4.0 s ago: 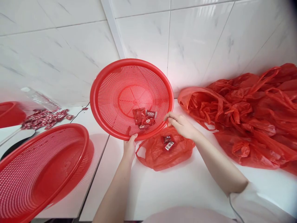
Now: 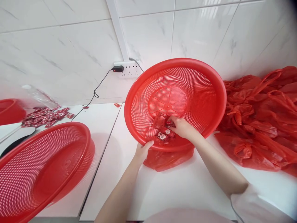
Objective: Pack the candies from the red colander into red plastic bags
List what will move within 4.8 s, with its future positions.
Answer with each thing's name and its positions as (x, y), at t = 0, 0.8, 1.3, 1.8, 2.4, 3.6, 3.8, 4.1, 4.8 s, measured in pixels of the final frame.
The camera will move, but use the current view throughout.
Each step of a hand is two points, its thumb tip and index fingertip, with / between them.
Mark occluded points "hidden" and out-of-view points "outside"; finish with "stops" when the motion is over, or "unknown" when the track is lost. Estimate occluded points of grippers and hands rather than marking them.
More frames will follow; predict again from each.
small red colander: (174, 104) (141, 107) (120, 113) stops
dark red candy packet with white lettering: (171, 123) (173, 114) (180, 117) (172, 125) (162, 145) (163, 141) (168, 136) (166, 145) hidden
left hand: (153, 140)/(152, 135) (135, 134)/(134, 129) (124, 129)/(127, 129) (133, 131)/(144, 141) (160, 145)/(158, 152) (157, 143)/(158, 149) (150, 140)/(151, 142) (148, 153)/(138, 160) (129, 116)/(131, 118)
right hand: (169, 126)/(168, 123) (175, 115)/(172, 112) (178, 108)/(179, 115) (167, 122)/(168, 120) (155, 140)/(154, 141) (168, 136)/(164, 137) (173, 130)/(169, 133) (180, 131)/(177, 126) (217, 94)/(220, 88)

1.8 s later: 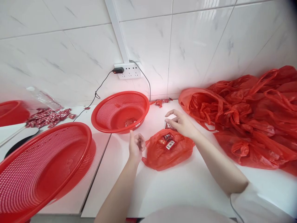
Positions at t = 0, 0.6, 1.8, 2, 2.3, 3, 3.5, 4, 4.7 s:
red plastic bag: (167, 150) (167, 150) (167, 150) (167, 150) (168, 150) (175, 133) (175, 120) (175, 127) (167, 134)
dark red candy packet with white lettering: (170, 125) (160, 144) (162, 140) (166, 135) (165, 144) hidden hidden hidden hidden
left hand: (132, 131)/(143, 140) (158, 144)/(156, 151) (156, 142)/(157, 148) (149, 139)/(150, 142) (147, 152)/(138, 159) (128, 115)/(129, 117) (128, 112)/(127, 107) (128, 112)/(127, 104) (154, 124)/(148, 102)
right hand: (165, 121)/(166, 119) (154, 138)/(153, 140) (166, 135)/(163, 136) (171, 129)/(168, 132) (179, 131)/(175, 126) (211, 93)/(214, 87) (216, 98)/(221, 89) (207, 104)/(214, 88) (191, 116)/(190, 97)

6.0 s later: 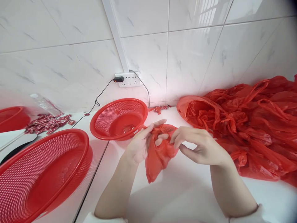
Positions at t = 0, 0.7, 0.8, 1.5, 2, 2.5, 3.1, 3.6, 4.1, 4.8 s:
red plastic bag: (160, 151) (161, 152) (162, 151) (168, 152) (175, 139) (173, 151) (227, 125) outside outside outside
left hand: (154, 124)/(164, 122) (154, 126)/(160, 125) (155, 126)/(162, 123) (152, 129)/(159, 130) (136, 129)/(140, 140) (146, 135)/(145, 137) (142, 133)/(140, 131) (140, 134)/(139, 132) (147, 138)/(144, 135) (151, 137)/(151, 135)
right hand: (182, 145)/(177, 151) (171, 140)/(159, 125) (170, 139)/(160, 126) (183, 122)/(181, 120) (220, 101)/(209, 104) (162, 151)/(164, 138) (257, 134)/(236, 112) (285, 112)/outside (219, 107)/(219, 108) (202, 117)/(205, 117)

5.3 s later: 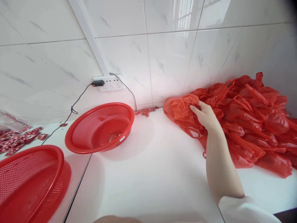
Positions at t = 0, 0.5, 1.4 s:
red plastic bag: (185, 108) (164, 147) (158, 146)
right hand: (191, 105)/(188, 104) (167, 146)/(162, 139) (169, 141)/(168, 135)

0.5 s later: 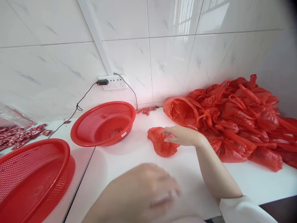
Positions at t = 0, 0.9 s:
left hand: (162, 216)/(172, 206) (143, 140)/(142, 143)
right hand: (166, 140)/(161, 135) (168, 138)/(168, 132)

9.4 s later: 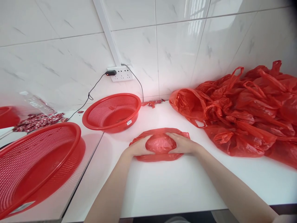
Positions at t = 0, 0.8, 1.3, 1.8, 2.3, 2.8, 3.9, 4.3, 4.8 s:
small red colander: (112, 113) (112, 113) (112, 113) (111, 109) (139, 89) (139, 101) (148, 101) (153, 101) (156, 102)
red candy packet with white circle: hidden hidden hidden (132, 122) (148, 121) (151, 123) (157, 135) (160, 147) (160, 147)
right hand: (170, 154)/(164, 134) (161, 149)/(155, 137) (156, 155)/(152, 150) (158, 158)/(151, 155) (155, 159)/(149, 152) (150, 135)/(149, 124) (155, 128)/(155, 137) (154, 132)/(152, 127) (155, 129)/(154, 128)

